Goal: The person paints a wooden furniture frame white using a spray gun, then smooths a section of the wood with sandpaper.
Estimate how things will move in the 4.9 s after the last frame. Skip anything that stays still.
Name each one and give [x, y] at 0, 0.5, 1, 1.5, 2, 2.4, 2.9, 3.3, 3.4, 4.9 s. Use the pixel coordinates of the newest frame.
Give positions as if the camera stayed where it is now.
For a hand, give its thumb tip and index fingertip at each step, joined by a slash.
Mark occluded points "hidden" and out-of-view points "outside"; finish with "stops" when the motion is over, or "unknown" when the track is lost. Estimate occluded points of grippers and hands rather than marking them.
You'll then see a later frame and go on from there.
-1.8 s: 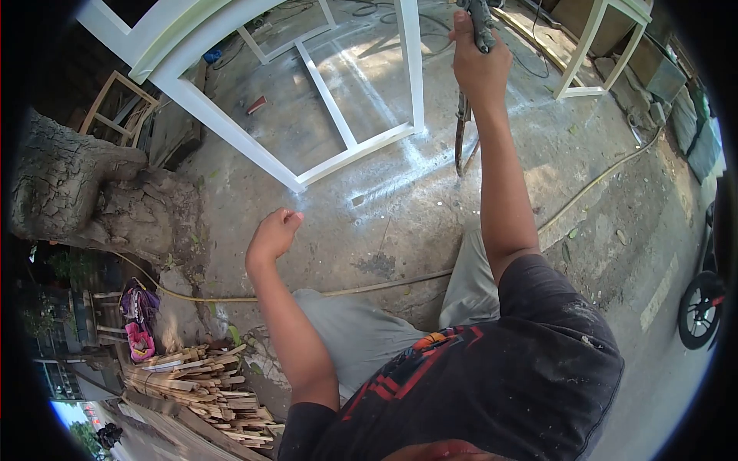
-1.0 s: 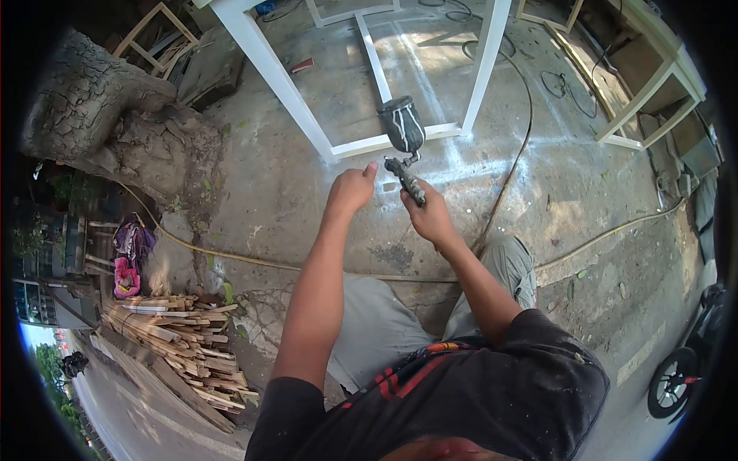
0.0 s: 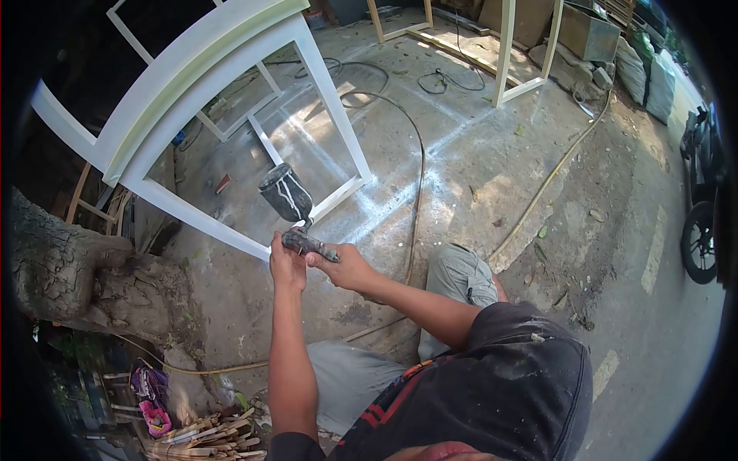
paint spray gun with black cup: [296, 221] [376, 179] [299, 234] [286, 240] [362, 191] [330, 229] [290, 254] [344, 215] [367, 196] [310, 222]
left hand: [276, 232]/[297, 227] [304, 269]/[295, 287] [285, 278]/[279, 291] [280, 283]/[275, 295] [283, 278]/[278, 292] [282, 280]/[278, 294] [275, 288]/[270, 301] [280, 281]/[275, 294] [278, 282]/[274, 296] [278, 286]/[272, 299]
right hand: [305, 257]/[314, 260] [367, 198]/[378, 206] [297, 253]/[312, 259] [288, 259]/[302, 261] [352, 209]/[363, 217] [325, 248]/[337, 250] [294, 275]/[305, 274] [338, 235]/[350, 240] [355, 213]/[366, 221] [312, 239]/[328, 249]

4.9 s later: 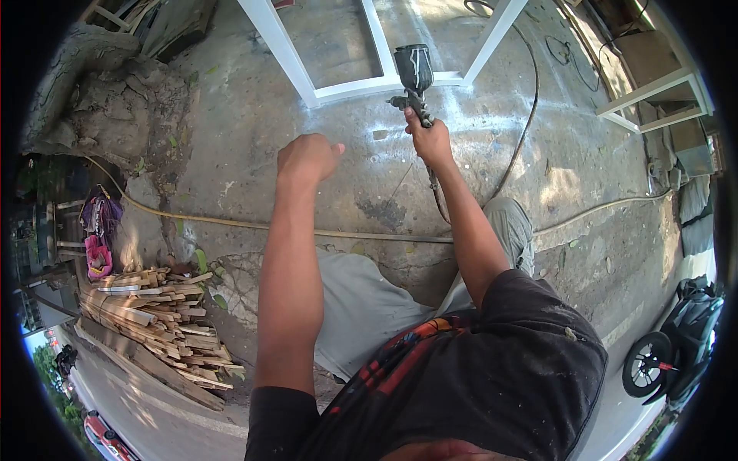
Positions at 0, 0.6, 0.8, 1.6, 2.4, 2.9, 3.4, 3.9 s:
paint spray gun with black cup: [414, 90] [447, 90] [359, 99] hidden [323, 105] [304, 47] hidden hidden
left hand: [341, 146]/[318, 159] [346, 141]/[322, 154] [343, 143]/[321, 155] [333, 157]/[335, 155] [387, 236]/[376, 234] [399, 241]/[386, 237] [416, 234]/[394, 230] [405, 220]/[381, 221]
right hand: [408, 110]/[413, 131] [431, 105]/[433, 118] [352, 123]/[362, 134] unknown

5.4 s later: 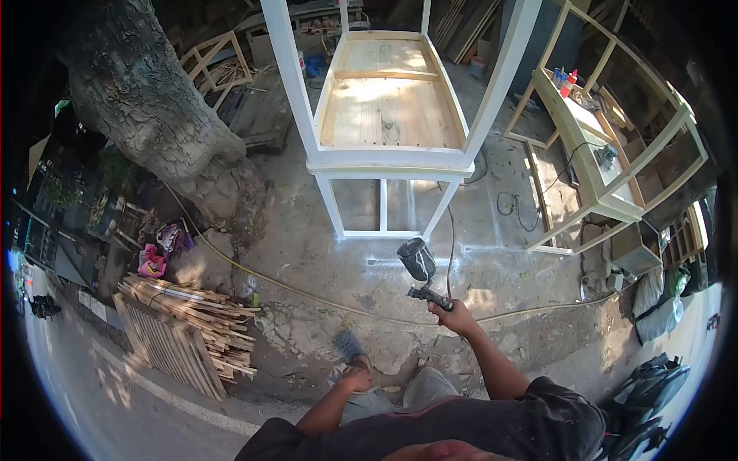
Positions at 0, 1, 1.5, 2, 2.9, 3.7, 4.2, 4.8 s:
paint spray gun with black cup: [423, 280] [643, 268] [631, 197] [625, 152] [566, 45] [484, 3] outside outside
blue-grey electric palm sander: [607, 156] [607, 156] [607, 156] [611, 153] [510, 52] [455, 4] [390, 1] [349, 8]
left hand: [370, 381]/[366, 376] [635, 262]/[633, 276] [581, 184]/[572, 185] [611, 157]/[612, 145] [512, 49]/[517, 44] [457, 4]/outside outside [350, 4]/[347, 0]
right hand: [429, 305]/[432, 309] [636, 290]/[631, 288] [629, 211]/[623, 209] [629, 158]/[626, 162] [568, 47]/[566, 54] [485, 5]/[485, 8] [451, 1]/[451, 3] outside

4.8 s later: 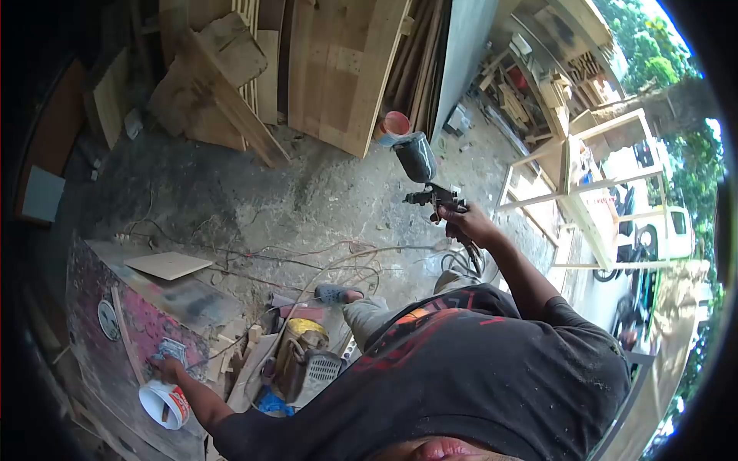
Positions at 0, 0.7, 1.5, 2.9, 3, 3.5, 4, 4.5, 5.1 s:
paint spray gun with black cup: [428, 184] [580, 243] [611, 249] [641, 186] [647, 180] [636, 171] [615, 191] [660, 152] [625, 124]
left hand: [161, 355]/[144, 358] [469, 253]/[459, 255] [608, 234]/[604, 243] [520, 156]/[507, 153] [524, 153]/[513, 148] [620, 174]/[615, 181] [612, 187]/[609, 189] [648, 143]/[648, 143] [620, 118]/[619, 130]
right hand: [439, 210]/[436, 219] [575, 254]/[566, 258] [608, 256]/[600, 251] [635, 177]/[630, 182] [642, 172]/[637, 177] [628, 160]/[622, 164] [611, 183]/[605, 184] [655, 149]/[652, 155] [619, 118]/[617, 121]

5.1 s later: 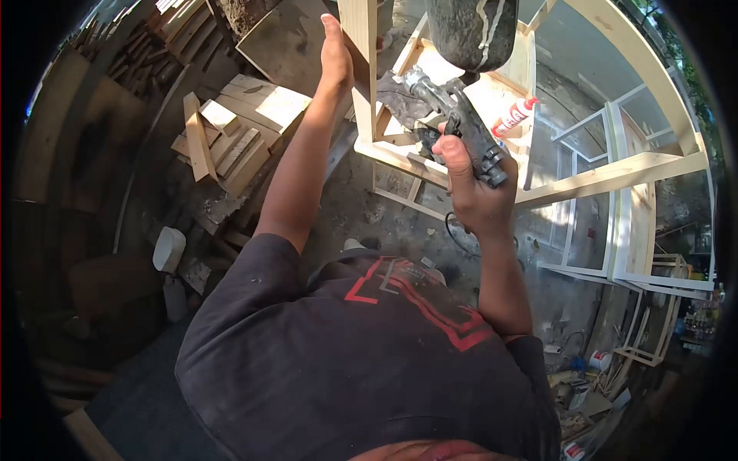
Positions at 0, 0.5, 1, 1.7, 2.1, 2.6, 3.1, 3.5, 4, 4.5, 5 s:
paint spray gun with black cup: [461, 86] [477, 244] [519, 268] [530, 282] [501, 251] [395, 182] [505, 283] [510, 270] [521, 275] [459, 245] [369, 197]
left hand: [323, 18]/[370, 29] [375, 88]/[377, 94] [384, 88]/[384, 83] [336, 237]/[326, 237] [415, 140]/[414, 145] [272, 206]/[273, 208] [293, 186]/[288, 188] [336, 167]/[335, 171] [281, 255]/[278, 260] [288, 205]/[286, 208] [217, 268]/[219, 268]
right hand: [443, 142]/[443, 140] [456, 270]/[452, 274] [495, 281]/[486, 283] [510, 287]/[501, 291] [482, 266]/[480, 265] [383, 205]/[386, 206] [485, 280]/[481, 284] [489, 275]/[484, 276] [501, 280]/[497, 282] [440, 253]/[437, 256] [349, 214]/[354, 218]

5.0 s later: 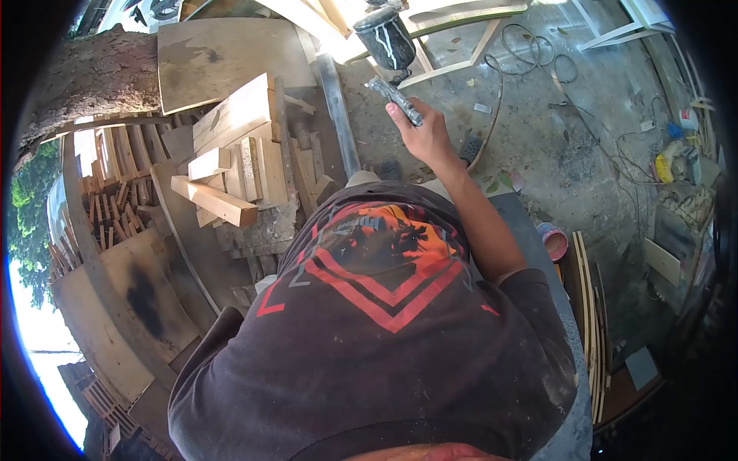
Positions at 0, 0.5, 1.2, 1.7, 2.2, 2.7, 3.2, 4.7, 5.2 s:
paint spray gun with black cup: [392, 75] [527, 42] [489, 49] [409, 58] [450, 49] [496, 38] [582, 48] [487, 3] [603, 41]
left hand: [322, 274]/[325, 273] [340, 267]/[346, 269] [320, 279]/[331, 283] [308, 274]/[321, 274] [310, 256]/[324, 256] [315, 240]/[331, 241] [452, 87]/[451, 93] outside [385, 75]/[361, 74]
right hand: [390, 106]/[398, 108] [515, 61]/[517, 71] [476, 70]/[479, 82] [404, 87]/[413, 93] [431, 73]/[436, 83] [480, 61]/[486, 69] [580, 74]/[564, 82] [514, 31]/[509, 36] [618, 71]/[614, 68]

